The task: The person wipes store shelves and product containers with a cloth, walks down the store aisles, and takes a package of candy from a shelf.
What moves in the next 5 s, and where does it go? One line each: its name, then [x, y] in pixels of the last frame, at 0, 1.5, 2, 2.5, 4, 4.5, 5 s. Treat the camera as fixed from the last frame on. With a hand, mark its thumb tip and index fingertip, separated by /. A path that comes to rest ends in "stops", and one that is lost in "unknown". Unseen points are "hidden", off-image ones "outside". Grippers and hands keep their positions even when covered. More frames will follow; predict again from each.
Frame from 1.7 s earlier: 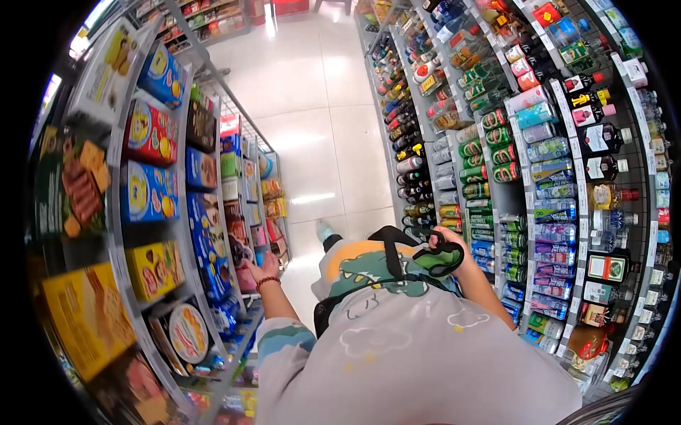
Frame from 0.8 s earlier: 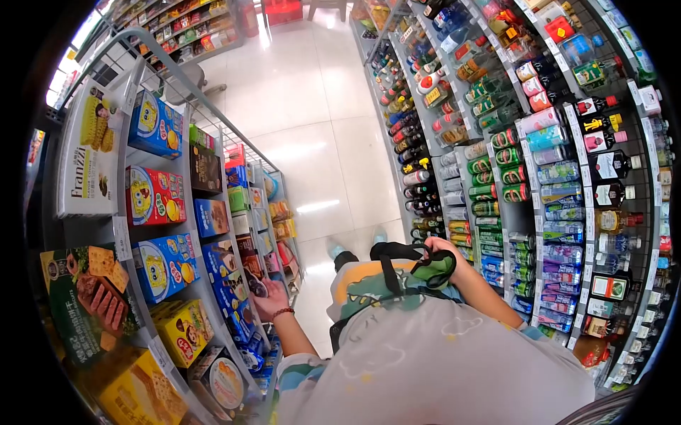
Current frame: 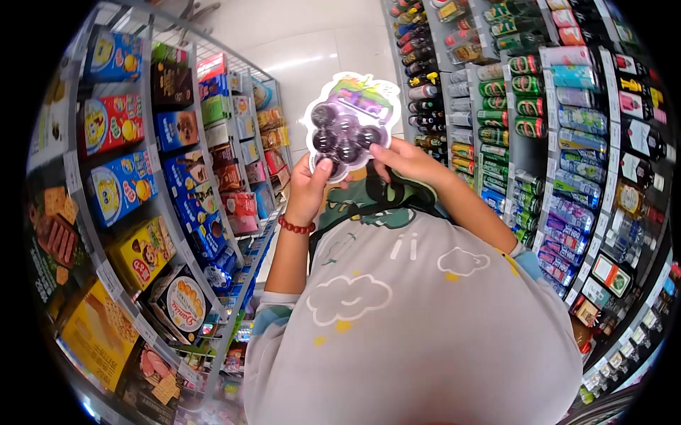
grape-shaped purple candy package: [350, 124] [404, 122] [419, 138] [420, 137] [419, 120] [411, 110] [404, 103]
green cloth with black trim: [399, 191] [429, 183] [438, 199] [448, 195] [450, 175] [450, 168] [445, 159]
left hand: [324, 157]/[335, 154] [386, 141]/[389, 128] [387, 143]/[395, 136] [396, 150]/[396, 129] [404, 135]/[399, 122] [409, 147]/[395, 115] [407, 143]/[391, 108]
right hand: [372, 149]/[370, 161] [421, 134]/[403, 122] [423, 163]/[414, 135] [434, 156]/[421, 133] [436, 113]/[417, 112] [434, 128]/[416, 111] [424, 133]/[420, 100]

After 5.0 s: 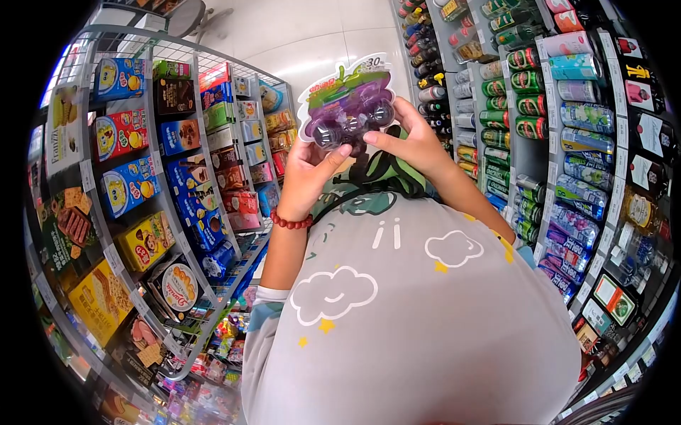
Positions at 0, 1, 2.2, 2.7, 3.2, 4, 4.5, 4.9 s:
grape-shaped purple candy package: [347, 108] [356, 109] [368, 126] [364, 125] [329, 195] [266, 366] [331, 273] [300, 321]
green cloth with black trim: [396, 163] [411, 180] [425, 186] [424, 182] hidden hidden [462, 253] [411, 291]
left hand: [349, 148]/[335, 115] [356, 154]/[344, 122] [319, 147]/[343, 138] [323, 154]/[347, 140] [275, 358]/[305, 318] outside [359, 346]/[371, 313] [305, 395]/[338, 373]
right hand: [367, 138]/[372, 103] [384, 143]/[394, 115] [421, 126]/[407, 130] [417, 122]/[405, 125] [476, 112]/[451, 128] [303, 208]/[259, 209] [342, 186]/[331, 209] [323, 263]/[310, 266]

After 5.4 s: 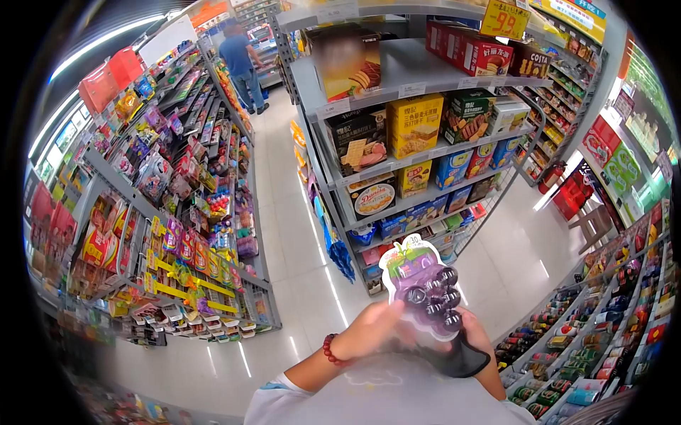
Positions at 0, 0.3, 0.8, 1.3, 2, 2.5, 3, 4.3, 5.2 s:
grape-shaped purple candy package: [422, 288] [431, 292] [448, 293] [449, 293] [442, 298] [438, 298] [435, 299] [446, 289] [442, 291]
left hand: [397, 301]/[416, 319] [403, 307]/[419, 324] [421, 321]/[431, 326] [421, 316]/[433, 320] [414, 319]/[427, 321] [412, 321]/[427, 321] [413, 321]/[427, 325] [415, 305]/[417, 307] [411, 307]/[414, 308]
right hand: [471, 308]/[439, 311] [476, 322]/[435, 322] [484, 315]/[451, 315] [475, 323]/[449, 320] [470, 323]/[444, 322] [470, 319]/[441, 324] [468, 315]/[440, 320] [467, 313]/[445, 317] [455, 320]/[441, 319]

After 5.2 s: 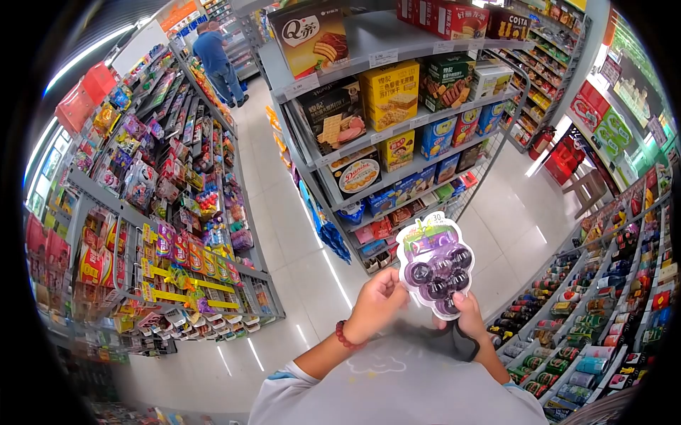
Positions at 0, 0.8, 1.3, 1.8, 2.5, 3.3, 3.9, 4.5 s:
grape-shaped purple candy package: [436, 265] [432, 266] [431, 266] [428, 268] [426, 264] [390, 227] [520, 178] [543, 169]
green cloth with black trim: [458, 343] [455, 344] [453, 343] [452, 340] [448, 332] [419, 301] [574, 204] hidden
left hand: [405, 284]/[408, 286] [404, 286]/[405, 286] [401, 286]/[404, 287] [401, 282]/[406, 283] [406, 271]/[409, 272] [363, 244]/[369, 246] [548, 203]/[542, 194] [589, 194]/[575, 184]
right hand: [453, 294]/[438, 294] [447, 296]/[435, 295] [454, 290]/[435, 290] [464, 281]/[435, 289] [457, 276]/[434, 288] [419, 248]/[398, 255] [561, 174]/[535, 200] [572, 176]/[546, 208]

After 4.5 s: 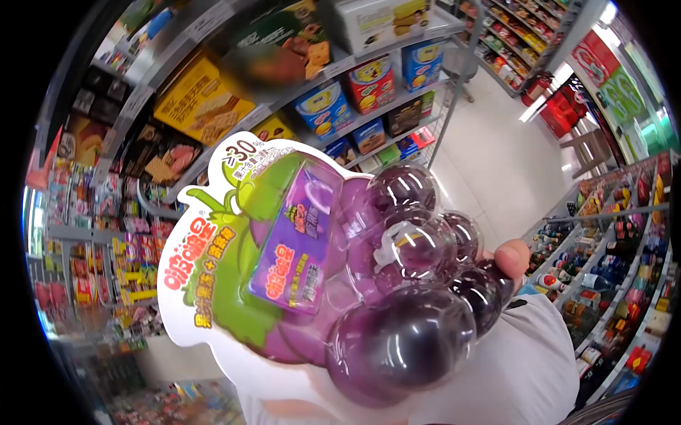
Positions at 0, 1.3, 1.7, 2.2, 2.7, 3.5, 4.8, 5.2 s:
grape-shaped purple candy package: [340, 266] [359, 160] [302, 192] [346, 207] [340, 241] [337, 247] [324, 241] [327, 234]
green cloth with black trim: hidden [408, 277] [365, 288] [399, 281] [396, 293] [385, 292] [389, 293] [391, 295]
left hand: [386, 411]/[360, 372] [315, 214]/[316, 212] [296, 244]/[280, 204] [338, 251]/[325, 215] [327, 270]/[324, 238] [320, 266]/[323, 246] [343, 280]/[343, 261] [341, 273]/[347, 263]
right hand: [482, 253]/[389, 305] [407, 226]/[368, 209] [344, 264]/[321, 234] [408, 241]/[363, 225] [388, 237]/[357, 222] [362, 237]/[347, 230] [351, 261]/[341, 254] [348, 264]/[339, 261]

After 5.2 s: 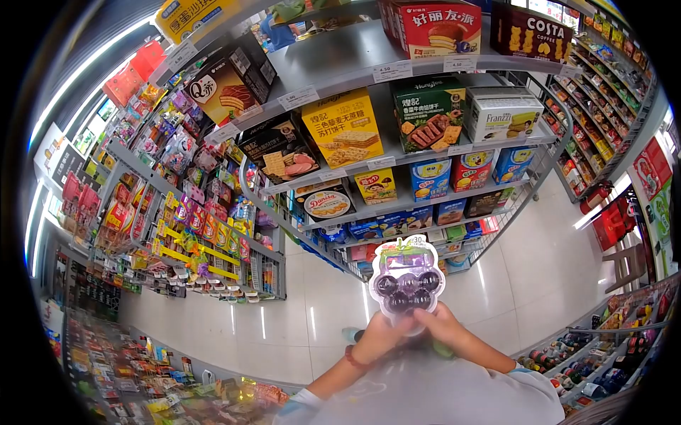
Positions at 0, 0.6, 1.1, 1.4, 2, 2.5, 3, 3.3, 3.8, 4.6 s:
grape-shaped purple candy package: [406, 282] [408, 274] [414, 275] [416, 282] [415, 274] [408, 273] [407, 269] [415, 269] [443, 273] [430, 274]
green cloth with black trim: [438, 346] [440, 342] [438, 331] [439, 336] [435, 325] [428, 322] [421, 324] hidden hidden hidden
left hand: [410, 316]/[413, 310] [415, 310]/[416, 310] [415, 315]/[417, 303] [405, 296]/[411, 291] [405, 287]/[409, 274] [405, 286]/[405, 270] [405, 285]/[405, 271] [409, 280]/[411, 271] [432, 296]/[439, 289] [420, 291]/[429, 288]
right hand: [414, 311]/[405, 306] [416, 310]/[408, 301] [430, 285]/[421, 275] [433, 286]/[427, 275] [438, 276]/[422, 276] [428, 280]/[419, 273] [416, 297]/[410, 281] [414, 304]/[411, 289] [439, 297]/[438, 281] [431, 295]/[427, 282]

